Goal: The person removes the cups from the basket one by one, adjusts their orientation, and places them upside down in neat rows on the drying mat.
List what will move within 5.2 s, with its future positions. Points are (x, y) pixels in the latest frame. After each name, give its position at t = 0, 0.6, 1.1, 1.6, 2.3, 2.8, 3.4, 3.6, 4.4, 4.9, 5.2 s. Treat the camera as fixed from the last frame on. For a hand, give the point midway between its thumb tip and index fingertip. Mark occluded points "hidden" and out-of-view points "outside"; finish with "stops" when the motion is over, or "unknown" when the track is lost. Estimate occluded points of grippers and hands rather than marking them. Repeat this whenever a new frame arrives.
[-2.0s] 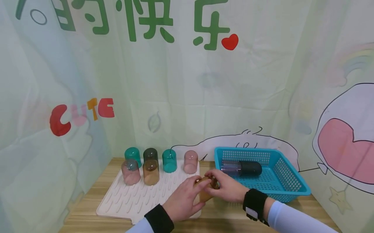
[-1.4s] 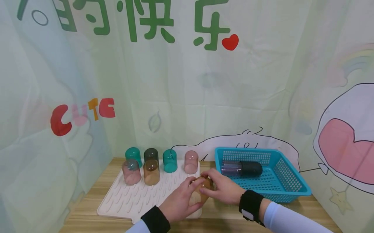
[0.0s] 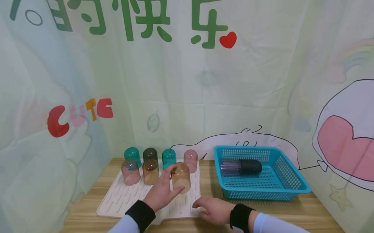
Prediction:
amber translucent cup: (181, 177) (173, 170) stops
left hand: (174, 174) (166, 168) (165, 168) (166, 169) (167, 169) (166, 168) (169, 187) (169, 196) (170, 215) stops
right hand: (189, 209) (189, 216) (189, 217) (189, 217) (189, 217) (189, 217) (189, 217) (189, 217) (189, 211) (204, 180) (222, 165)

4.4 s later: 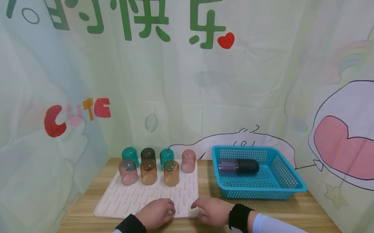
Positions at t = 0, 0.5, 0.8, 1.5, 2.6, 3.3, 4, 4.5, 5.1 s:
right hand: (188, 211) (202, 180) (220, 165) (244, 158) (243, 164) (242, 166) (244, 168) (246, 166) (245, 163)

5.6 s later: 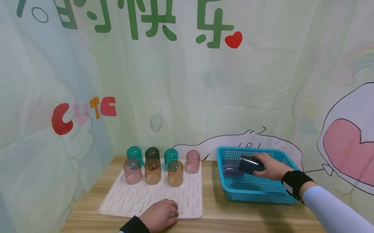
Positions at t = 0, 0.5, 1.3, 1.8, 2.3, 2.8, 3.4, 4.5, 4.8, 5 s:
dark gray translucent cup: (252, 165) (243, 167) (228, 174) (219, 181) (212, 186) (210, 190) (209, 193) (205, 193) stops
left hand: (172, 218) (172, 217) (173, 218) (173, 218) (173, 218) (177, 199) (195, 196) (193, 194) stops
right hand: (243, 164) (234, 166) (220, 172) (210, 177) (204, 182) (202, 185) (201, 188) stops

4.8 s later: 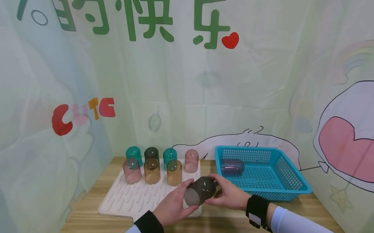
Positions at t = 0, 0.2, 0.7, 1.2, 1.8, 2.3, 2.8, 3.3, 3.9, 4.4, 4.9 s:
dark gray translucent cup: (200, 192) (200, 192) (201, 194) (200, 197) (199, 198) (195, 196) (169, 186) (139, 179) (124, 182) (124, 186) (127, 185)
left hand: (190, 191) (191, 191) (191, 188) (192, 186) (192, 188) (189, 187) (162, 177) (130, 171) (115, 173) (115, 176) (118, 176)
right hand: (198, 186) (197, 186) (195, 188) (193, 192) (193, 192) (194, 192) (194, 194) (192, 211) (192, 221) stops

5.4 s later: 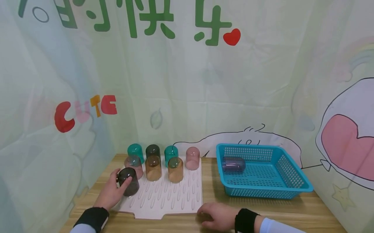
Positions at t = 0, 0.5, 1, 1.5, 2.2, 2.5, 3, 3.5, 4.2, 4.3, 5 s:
left hand: (119, 172) (140, 169) (169, 198) (173, 210) stops
right hand: (193, 218) (193, 218) (193, 218) (193, 218) (195, 197) (208, 171) (227, 160) (230, 160) (228, 165) stops

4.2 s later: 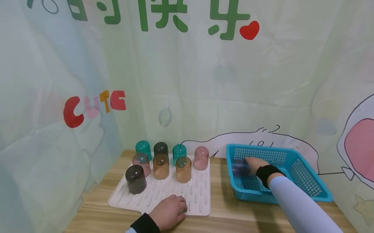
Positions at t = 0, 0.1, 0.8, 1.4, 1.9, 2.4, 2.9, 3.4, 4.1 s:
pink translucent cup: (243, 168) (243, 168) (247, 168) (248, 166) (247, 169) (240, 175) (231, 182) (226, 187) (223, 192)
left hand: (180, 213) (180, 213) (180, 213) (181, 213) (181, 212) (181, 212) (181, 212) (181, 212) (190, 185)
right hand: (238, 167) (238, 167) (239, 166) (239, 164) (237, 166) (229, 172) (221, 178) (216, 182) (211, 186)

